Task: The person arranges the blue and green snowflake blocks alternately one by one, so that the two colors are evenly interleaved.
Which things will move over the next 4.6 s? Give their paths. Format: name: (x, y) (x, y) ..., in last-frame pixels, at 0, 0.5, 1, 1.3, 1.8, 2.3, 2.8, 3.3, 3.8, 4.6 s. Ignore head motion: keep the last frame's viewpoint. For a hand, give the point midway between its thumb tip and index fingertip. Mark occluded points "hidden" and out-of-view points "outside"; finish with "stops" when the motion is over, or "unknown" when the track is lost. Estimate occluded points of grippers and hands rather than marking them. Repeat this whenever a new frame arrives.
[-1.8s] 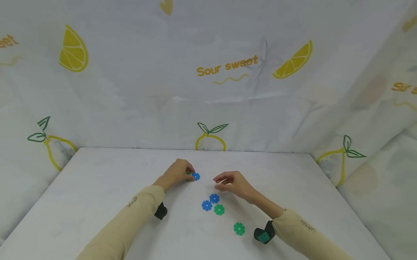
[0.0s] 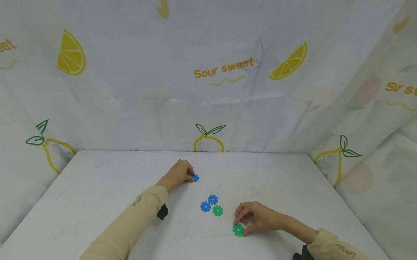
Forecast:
green snowflake block: (238, 230) (238, 222) (229, 208) (224, 198) (214, 186) (206, 179) (203, 178) stops
right hand: (243, 231) (244, 223) (236, 209) (231, 200) (220, 187) (213, 180) (209, 178) stops

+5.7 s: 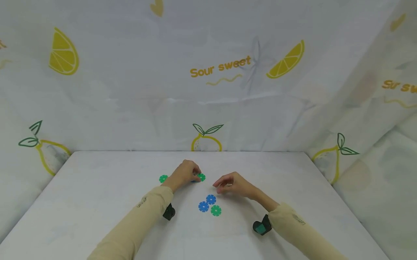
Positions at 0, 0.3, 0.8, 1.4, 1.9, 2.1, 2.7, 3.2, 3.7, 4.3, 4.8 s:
blue snowflake block: (211, 199) (211, 199) (211, 199) (210, 199) (212, 198) (214, 195) (218, 184) (216, 178) (211, 177) stops
right hand: (220, 190) (221, 197) (216, 199) (215, 200) (217, 198) (219, 196) (225, 185) (223, 180) (217, 178) stops

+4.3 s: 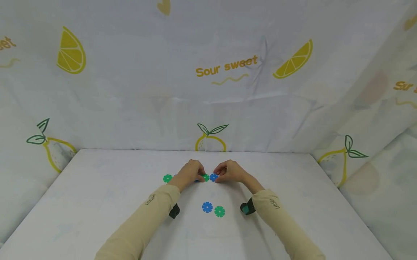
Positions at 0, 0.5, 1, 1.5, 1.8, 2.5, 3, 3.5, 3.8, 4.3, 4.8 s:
left hand: (209, 179) (209, 178) (211, 179) (215, 177) stops
right hand: (220, 178) (220, 178) (220, 178) (221, 177) (225, 180) (226, 207) (224, 210) (224, 212) (224, 211) (224, 211) (226, 207)

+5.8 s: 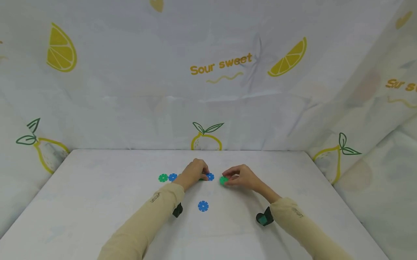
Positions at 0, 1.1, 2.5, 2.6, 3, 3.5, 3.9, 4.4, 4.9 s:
blue snowflake block: (203, 206) (203, 206) (203, 206) (203, 206) (203, 206) (203, 206) (205, 210) (212, 221) (212, 221)
left hand: (213, 177) (213, 178) (221, 178) stops
right hand: (229, 181) (223, 177) (223, 191) (221, 195) (215, 201) (213, 202) (210, 208) (216, 216) (220, 221)

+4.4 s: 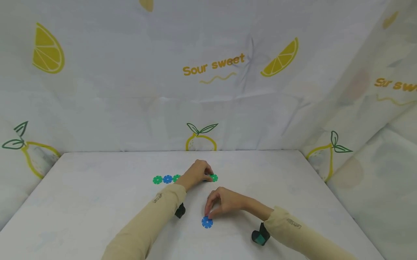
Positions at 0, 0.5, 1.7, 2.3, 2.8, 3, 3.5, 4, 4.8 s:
blue snowflake block: (207, 222) (207, 222) (215, 215) (224, 194) (228, 182) (226, 182) (225, 182) (226, 183) (224, 176)
right hand: (211, 217) (215, 222) (222, 216) (231, 195) (235, 182) (233, 183) (231, 184) (231, 184) (229, 178)

